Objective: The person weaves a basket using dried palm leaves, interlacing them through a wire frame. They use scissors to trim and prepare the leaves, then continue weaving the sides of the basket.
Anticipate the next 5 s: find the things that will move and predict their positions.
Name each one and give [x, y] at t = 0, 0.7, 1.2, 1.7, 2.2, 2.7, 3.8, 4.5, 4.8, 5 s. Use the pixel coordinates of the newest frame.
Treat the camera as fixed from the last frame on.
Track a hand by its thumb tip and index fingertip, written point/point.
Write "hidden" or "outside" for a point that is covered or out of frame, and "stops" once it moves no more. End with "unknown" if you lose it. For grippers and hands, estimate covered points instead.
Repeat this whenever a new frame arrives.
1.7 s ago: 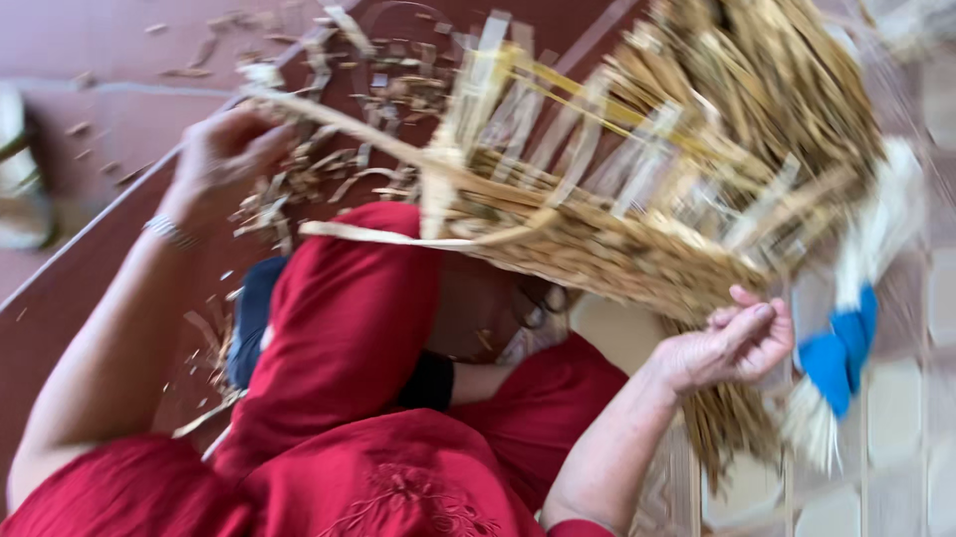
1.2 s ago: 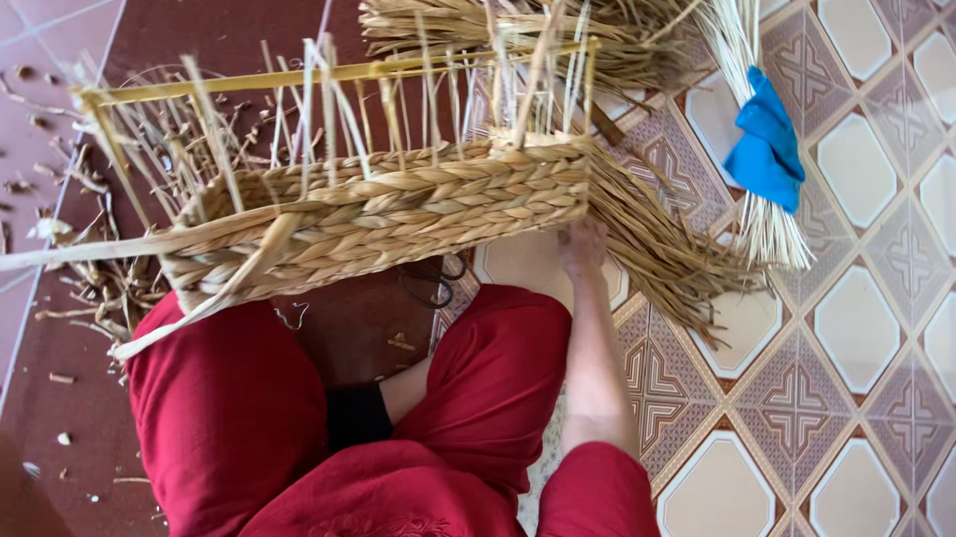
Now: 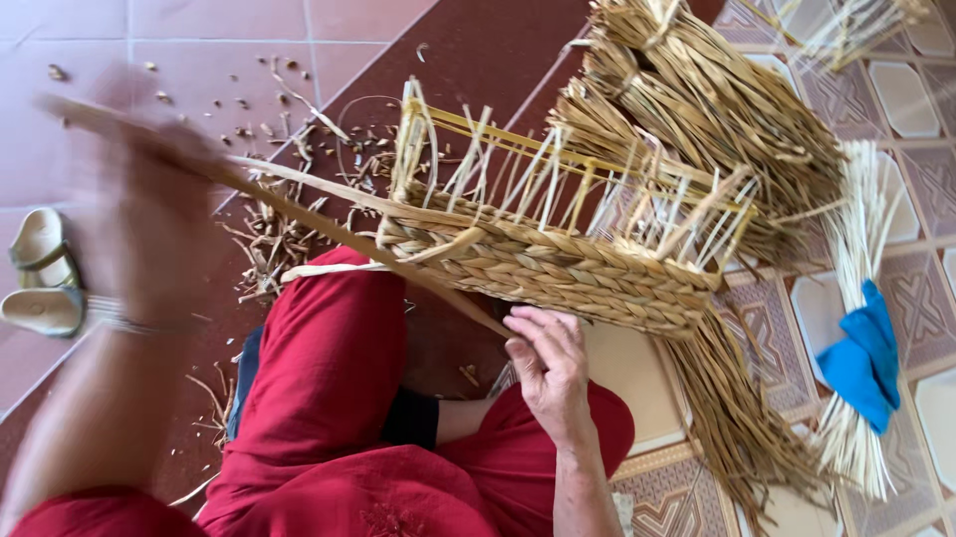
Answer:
woven basket on wire frame: [560, 231] [569, 233] [574, 238] [572, 244] [579, 242] [577, 255] stops
long dried palm leaf strip: [299, 213] [229, 240] [328, 246] [341, 243] [333, 135] [374, 183] [359, 242] [332, 165] [393, 134] [389, 161]
left hand: [169, 135]/[179, 127] [432, 226]/[437, 214] [473, 246]/[478, 226] [420, 286]/[426, 260] [442, 246]/[462, 231] [444, 177]/[453, 182] [369, 214]/[355, 195] [419, 261]/[431, 238] [455, 212]/[445, 196] [438, 187]/[439, 184]
right hand: [508, 340]/[512, 321] [490, 226]/[494, 221] [491, 238]/[496, 236] [487, 220]/[481, 212] [480, 230]/[478, 222] [481, 226]/[485, 218] [465, 214]/[498, 188] [453, 227]/[454, 224] [464, 233]/[459, 229] [469, 226]/[462, 223]

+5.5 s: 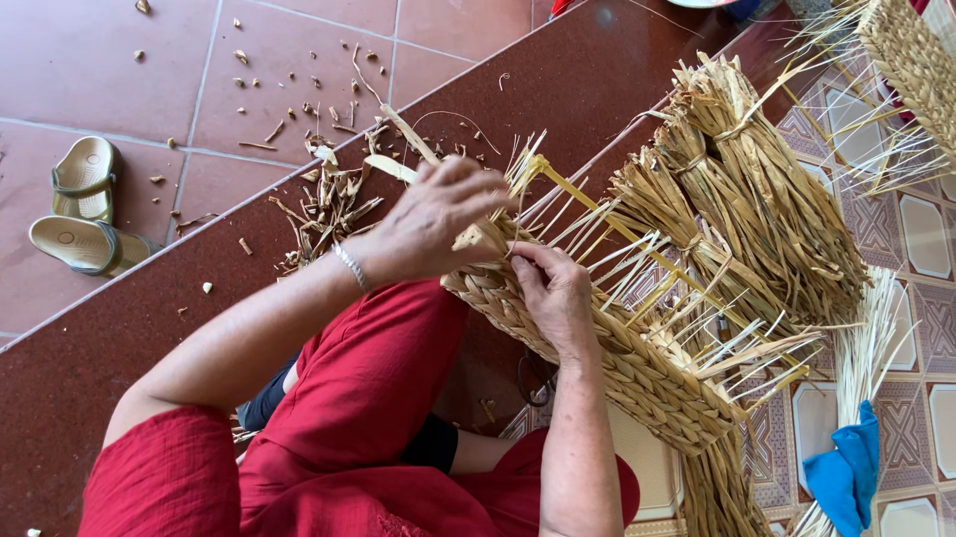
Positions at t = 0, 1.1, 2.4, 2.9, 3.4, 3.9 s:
woven basket on wire frame: [620, 321] [624, 297] [631, 307] [624, 305] [627, 302] [632, 302]
left hand: [491, 258]/[506, 207] [464, 311]/[449, 275] [499, 231]/[514, 207] [477, 225]/[484, 240] [424, 201]/[433, 222] [399, 214]/[407, 254]
right hand: [510, 261]/[510, 252] [523, 246]/[515, 242] [499, 252]/[510, 254] [493, 249]/[508, 252] [498, 235]/[507, 250] [499, 249]/[507, 232]

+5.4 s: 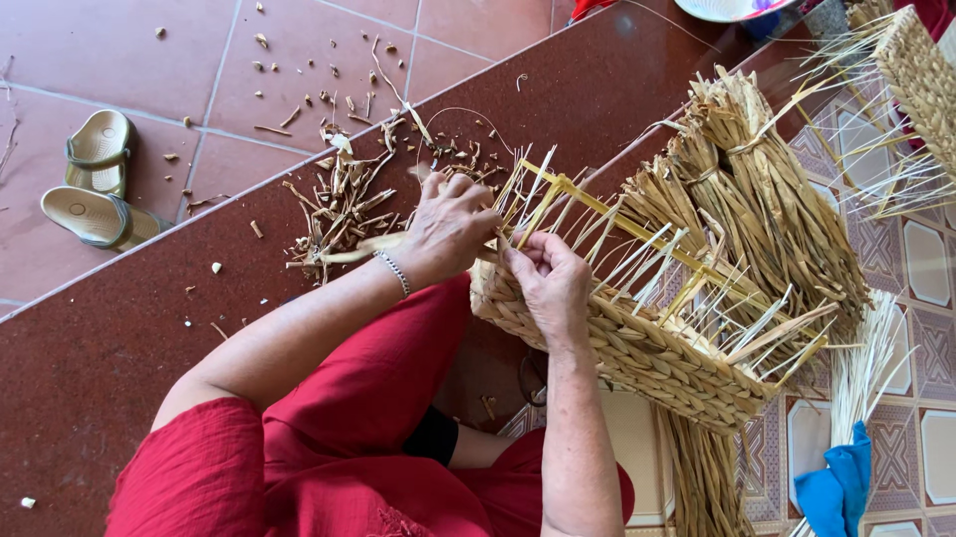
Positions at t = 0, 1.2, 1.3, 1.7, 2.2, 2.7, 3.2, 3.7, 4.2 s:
woven basket on wire frame: [635, 313] [472, 169] [458, 185] [452, 186] [443, 186] [449, 185] [444, 185] [452, 188] [444, 190]
left hand: [491, 247]/[496, 226] [377, 218]/[337, 153] [373, 219]/[337, 159] [338, 296]/[363, 173] [508, 234]/[499, 228] [526, 267]/[534, 256] [470, 251]/[461, 247] [461, 229]/[452, 210] [476, 264]/[472, 245]
right hand: [507, 250]/[514, 234] [589, 226]/[591, 209] [561, 233]/[562, 217] [552, 237]/[556, 215] [540, 237]/[540, 232] [533, 234]/[530, 230] [534, 224]/[538, 233] [531, 220]/[548, 219] [515, 231]/[511, 218]

